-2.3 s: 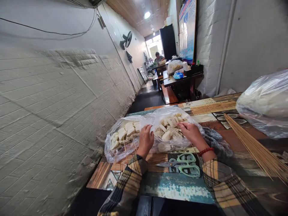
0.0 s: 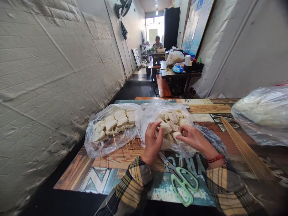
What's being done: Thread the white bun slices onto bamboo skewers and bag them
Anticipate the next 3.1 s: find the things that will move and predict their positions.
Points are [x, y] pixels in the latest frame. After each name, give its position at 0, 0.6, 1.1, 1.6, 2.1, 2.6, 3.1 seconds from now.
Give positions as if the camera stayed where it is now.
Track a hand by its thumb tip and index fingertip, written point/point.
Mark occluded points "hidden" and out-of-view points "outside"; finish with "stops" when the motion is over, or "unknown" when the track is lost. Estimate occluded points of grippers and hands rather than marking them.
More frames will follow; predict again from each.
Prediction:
bamboo skewer: hidden hidden [193, 158] [180, 154] [179, 155] stops
left hand: [161, 128]/[162, 123] [170, 132]/[171, 127] [165, 130]/[167, 125] [163, 130]/[164, 126] [165, 129]/[166, 127] stops
right hand: [177, 135]/[179, 133] [178, 127]/[177, 122] [185, 142]/[182, 144] [176, 153]/[169, 143] stops

